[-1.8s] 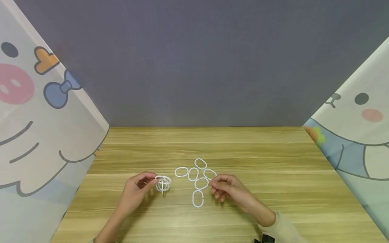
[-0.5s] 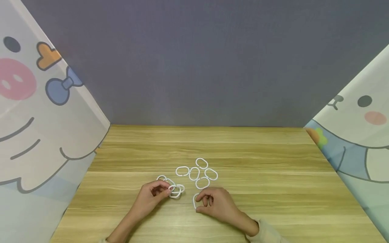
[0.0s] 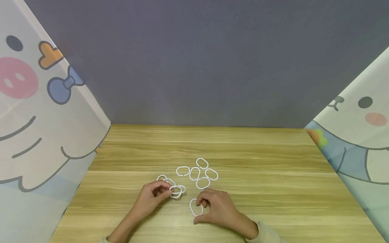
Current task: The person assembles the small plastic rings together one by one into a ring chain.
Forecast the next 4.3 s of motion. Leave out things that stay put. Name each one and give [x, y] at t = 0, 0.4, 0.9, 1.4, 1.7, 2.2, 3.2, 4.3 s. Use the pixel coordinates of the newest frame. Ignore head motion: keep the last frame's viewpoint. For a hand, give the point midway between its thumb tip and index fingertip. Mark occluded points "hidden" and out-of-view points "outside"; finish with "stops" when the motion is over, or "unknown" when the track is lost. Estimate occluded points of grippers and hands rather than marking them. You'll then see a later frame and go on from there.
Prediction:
white oval plastic ring: [196, 207] [195, 199] [193, 199] [194, 201] [192, 196] [185, 186] [184, 186] [186, 196]
right hand: [195, 220] [197, 213] [199, 207] [200, 210] [198, 206] [189, 194] [187, 194] [190, 201]

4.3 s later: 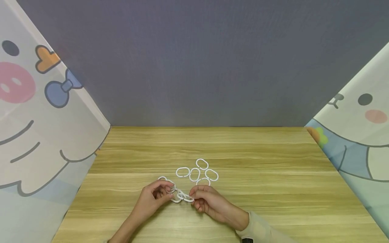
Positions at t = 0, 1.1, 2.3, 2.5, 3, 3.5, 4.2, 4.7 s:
white oval plastic ring: [186, 198] [182, 195] [180, 193] stops
white oval plastic ring: [203, 183] hidden [203, 185] [203, 186] [203, 181] [205, 180] [200, 183] [190, 185]
right hand: [190, 202] [192, 197] [205, 195] [206, 196] [206, 189] [208, 182] [201, 181] [192, 183]

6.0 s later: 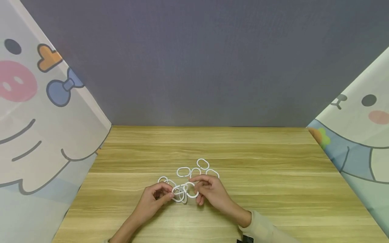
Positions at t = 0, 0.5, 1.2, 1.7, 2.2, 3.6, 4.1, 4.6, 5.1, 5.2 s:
white oval plastic ring: [191, 190] [190, 197] [185, 203] [185, 197] stops
left hand: [172, 198] [173, 196] [177, 205] [176, 204] stops
right hand: [191, 189] [189, 200] [185, 205] [189, 200] [204, 184] [212, 179] [212, 180] [212, 176] [209, 175] [209, 176]

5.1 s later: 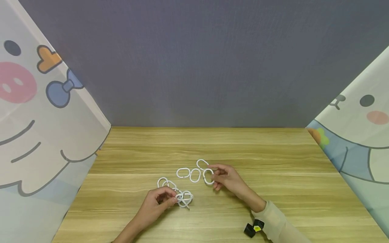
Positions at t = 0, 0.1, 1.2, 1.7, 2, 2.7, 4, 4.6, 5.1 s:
white oval plastic ring: [209, 177] [208, 177] [191, 191] [190, 193] [191, 193] [193, 190] [192, 188] [188, 194] [191, 196]
left hand: [175, 204] [175, 203] [175, 203] [174, 203] [175, 204] [175, 203] [178, 207] [179, 205] [184, 207]
right hand: [209, 176] [208, 177] [192, 190] [191, 193] [191, 194] [193, 190] [197, 195] [193, 203] [195, 202]

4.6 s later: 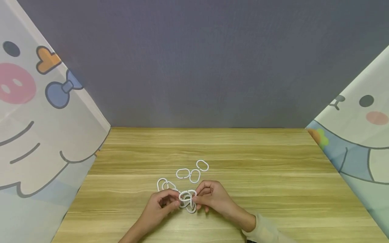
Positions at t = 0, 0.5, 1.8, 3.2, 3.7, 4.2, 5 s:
white oval plastic ring: [202, 165] [202, 165] [201, 165] [204, 168] [209, 168] [210, 173] [204, 183]
right hand: [192, 203] [195, 203] [203, 175] [201, 170] [207, 171] [210, 171] [204, 181]

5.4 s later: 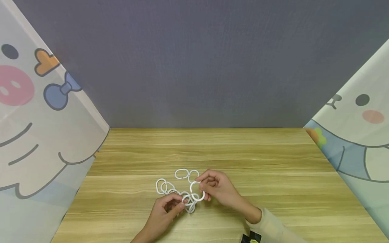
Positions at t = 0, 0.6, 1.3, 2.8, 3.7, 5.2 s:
white plastic ring chain: [182, 196] [182, 196] [183, 196] [185, 198] [200, 191] [209, 187]
white oval plastic ring: [198, 191] [197, 196] [201, 188] [215, 185] [244, 176] [246, 178]
left hand: [184, 209] [183, 209] [184, 208] [155, 186] [154, 185] [175, 193]
right hand: [197, 187] [195, 193] [202, 187] [220, 188] [251, 179] [237, 178]

